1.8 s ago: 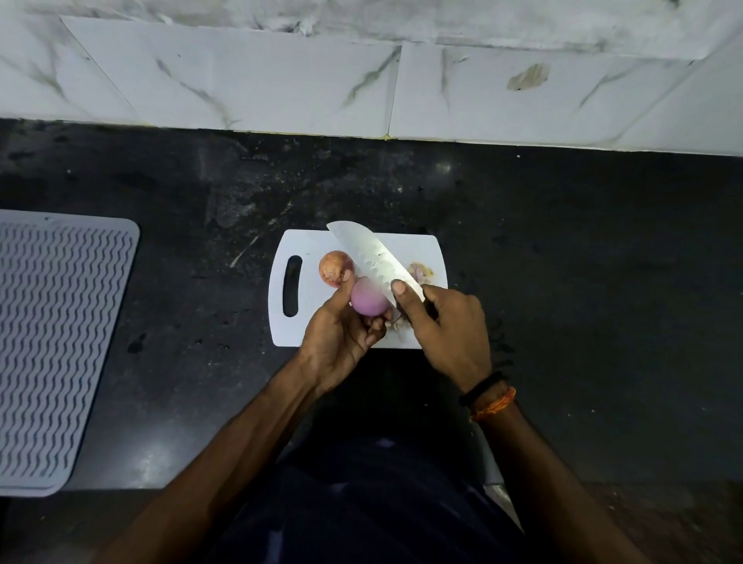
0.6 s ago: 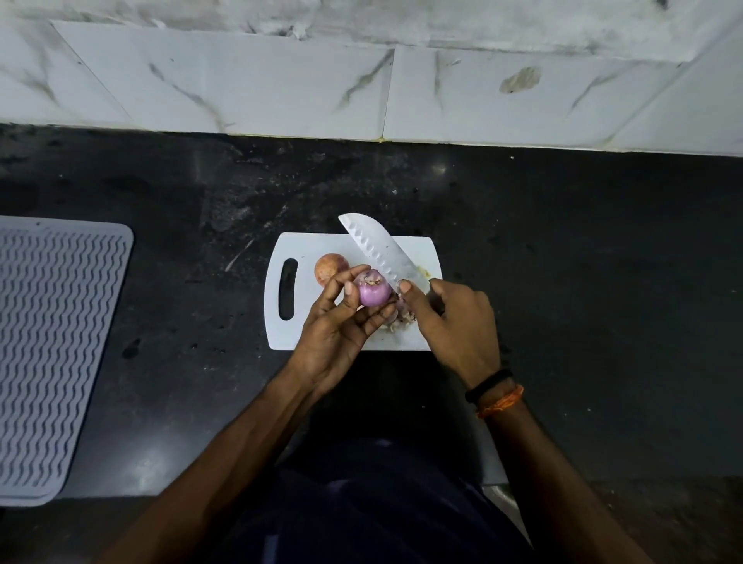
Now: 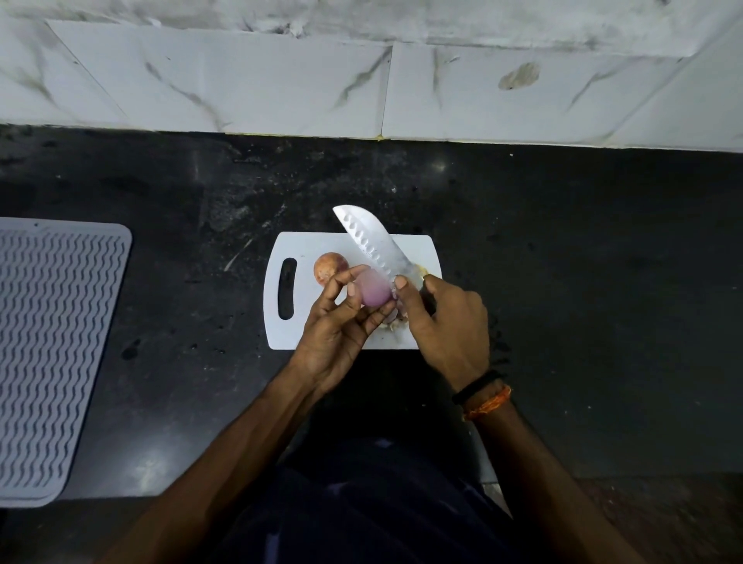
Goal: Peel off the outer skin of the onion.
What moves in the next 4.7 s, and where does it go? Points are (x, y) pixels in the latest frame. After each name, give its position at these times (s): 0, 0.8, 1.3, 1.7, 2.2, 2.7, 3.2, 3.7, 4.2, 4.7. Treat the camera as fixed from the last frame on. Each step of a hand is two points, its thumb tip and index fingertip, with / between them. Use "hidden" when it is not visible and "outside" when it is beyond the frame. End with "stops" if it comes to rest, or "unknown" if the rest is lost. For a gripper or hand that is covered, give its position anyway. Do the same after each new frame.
peeled pink onion: (373, 288) (368, 291) (370, 291) (369, 299) (367, 297) (367, 294) (367, 299) (365, 301) (370, 305) (376, 309)
kitchen knife with black handle: (384, 251) (395, 242) (384, 260) (384, 264) (400, 249) (384, 263) (376, 269) (389, 261) (410, 259) (411, 257)
left hand: (357, 285)/(370, 271) (373, 298)/(363, 273) (369, 290)/(373, 271) (374, 301)/(376, 278) (382, 318)/(361, 287) (379, 313)/(365, 280) (373, 308)/(368, 281) (367, 302)/(368, 282) (375, 312)/(375, 278) (389, 337)/(365, 272)
right hand: (402, 278)/(415, 308) (392, 272)/(402, 315) (398, 288)/(425, 319) (385, 290)/(413, 317) (398, 277)/(411, 312) (396, 291)/(406, 313) (402, 291)/(419, 314) (410, 285)/(418, 304) (399, 306)/(418, 280) (429, 283)/(423, 297)

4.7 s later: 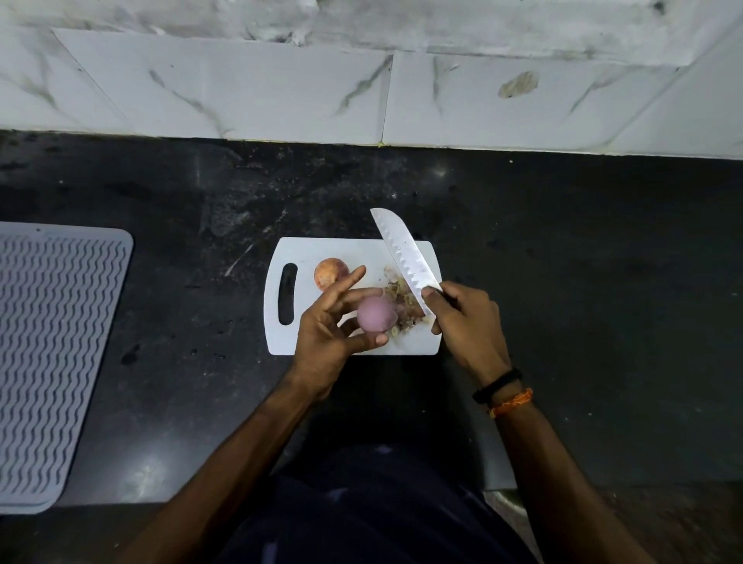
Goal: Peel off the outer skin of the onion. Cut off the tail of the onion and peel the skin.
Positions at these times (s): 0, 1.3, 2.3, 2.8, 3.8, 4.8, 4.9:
peeled pink onion: (376, 315) (378, 324) (386, 311) (389, 290) (342, 246) stops
kitchen knife with black handle: (411, 263) (394, 291) (404, 272) (408, 253) (351, 223) (467, 285) (464, 283)
left hand: (389, 343)/(365, 277) (387, 332)/(370, 320) (359, 305)/(361, 305) (348, 318)/(360, 309) (342, 323)/(349, 322) (345, 325)/(328, 305) (343, 310)/(318, 284)
right hand: (429, 289)/(423, 303) (375, 350)/(383, 312) (374, 331)/(391, 286) (384, 309)/(394, 282) (352, 269)/(360, 238) (472, 305)/(476, 302) (467, 308)/(476, 303)

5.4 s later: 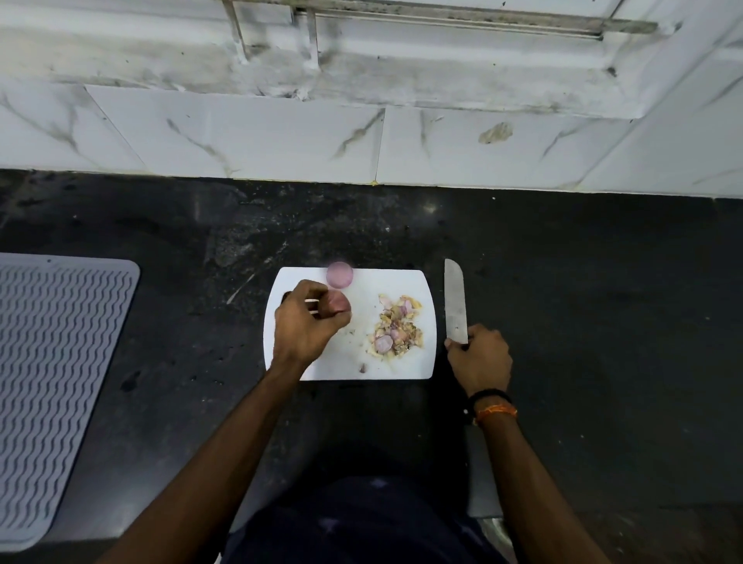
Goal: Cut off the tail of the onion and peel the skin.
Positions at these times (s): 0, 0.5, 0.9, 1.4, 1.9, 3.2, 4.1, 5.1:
brown-skinned onion: (334, 306) (346, 318) (346, 319) (348, 320) (365, 327) (370, 328) (360, 319) (364, 328)
kitchen knife with black handle: (456, 309) (405, 302) (387, 339) (387, 336) (390, 320) (384, 317) (375, 311) (380, 322)
left hand: (349, 314)/(327, 294) (352, 346)/(340, 306) (355, 332)/(345, 308) (361, 337)/(349, 311) (378, 341)/(369, 313) (374, 342)/(372, 317) (366, 337)/(359, 320) (373, 339)/(357, 314)
right hand: (445, 342)/(462, 339) (407, 341)/(412, 336) (389, 380)/(391, 366) (393, 376)/(396, 356) (399, 358)/(400, 344) (387, 364)/(395, 342) (377, 359)/(385, 335) (386, 373)/(392, 349)

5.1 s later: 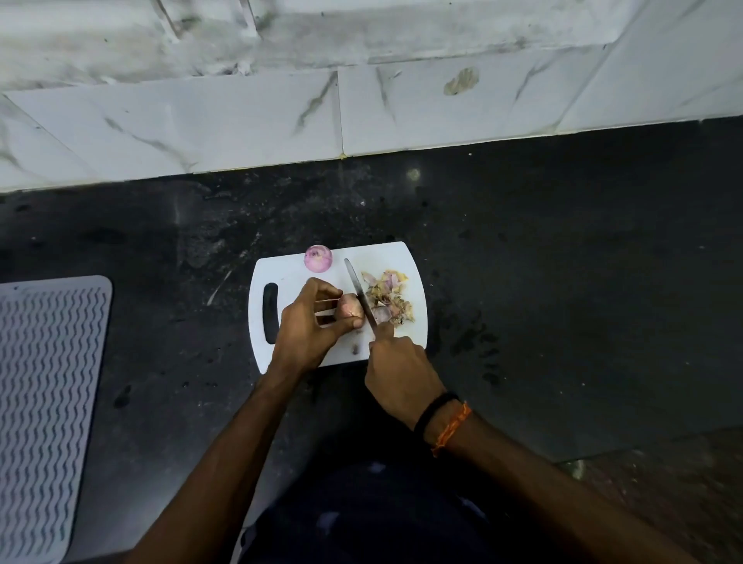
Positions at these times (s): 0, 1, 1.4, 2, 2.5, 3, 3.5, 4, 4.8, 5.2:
kitchen knife with black handle: (363, 301) (359, 292) (355, 298) (343, 298) (353, 302) (360, 302) (362, 304) (365, 288) (371, 301) (374, 320)
left hand: (360, 319)/(340, 296) (355, 315)/(349, 301) (353, 325)/(343, 312) (349, 332)/(344, 305) (359, 334)/(349, 315) (356, 336)/(346, 326) (365, 339)/(355, 318) (367, 316)/(357, 287) (366, 324)/(356, 291) (365, 320)/(350, 291)
right hand: (376, 352)/(380, 326) (365, 339)/(373, 317) (370, 345)/(374, 322) (355, 344)/(360, 314) (366, 350)/(367, 331) (373, 352)/(373, 327) (384, 354)/(383, 326) (386, 332)/(384, 310) (387, 354)/(390, 319) (402, 376)/(397, 359)

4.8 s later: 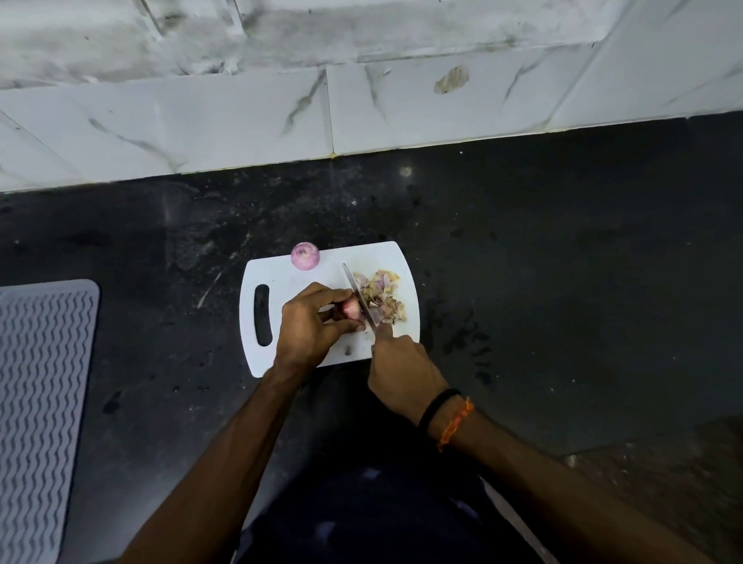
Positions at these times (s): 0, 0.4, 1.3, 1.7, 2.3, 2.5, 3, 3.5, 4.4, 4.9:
brown-skinned onion: (349, 307) (344, 304) (338, 309) (335, 308) (339, 308) (338, 308) (339, 310) (339, 311) (345, 319) (334, 306)
kitchen knife with black handle: (362, 302) (366, 321) (371, 312) (359, 306) (350, 295) (349, 295) (349, 300) (345, 294) (353, 300) (347, 300)
left hand: (358, 326)/(347, 293) (357, 322)/(341, 292) (342, 330)/(336, 294) (346, 327)/(333, 290) (352, 327)/(339, 293) (349, 325)/(337, 292) (350, 327)/(336, 292) (348, 328)/(335, 294) (345, 339)/(343, 309) (341, 320)/(329, 289)
right hand: (379, 356)/(382, 320) (395, 377)/(389, 360) (381, 341)/(389, 340) (369, 338)/(376, 332) (360, 337)/(370, 310) (364, 341)/(370, 314) (368, 358)/(370, 323) (364, 347)/(368, 311) (369, 355)/(371, 331) (366, 356)/(367, 329)

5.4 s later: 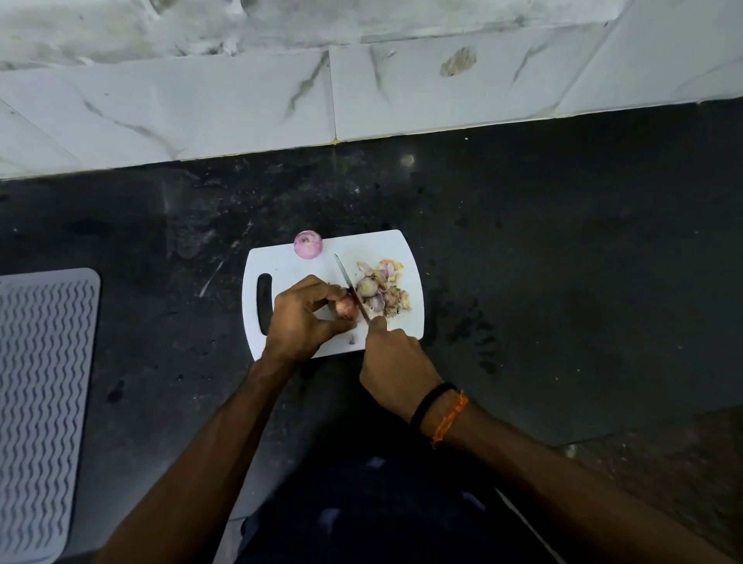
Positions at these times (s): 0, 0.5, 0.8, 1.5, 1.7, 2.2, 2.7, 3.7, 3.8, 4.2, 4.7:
right hand: (372, 350)/(374, 324) (368, 343)/(371, 320) (375, 354)/(377, 335) (369, 354)/(370, 331) (367, 338)/(373, 308) (366, 339)/(375, 307) (375, 343)/(376, 321) (375, 347)/(375, 327) (374, 345)/(376, 325) (376, 334)/(377, 312) (374, 347)/(377, 320)

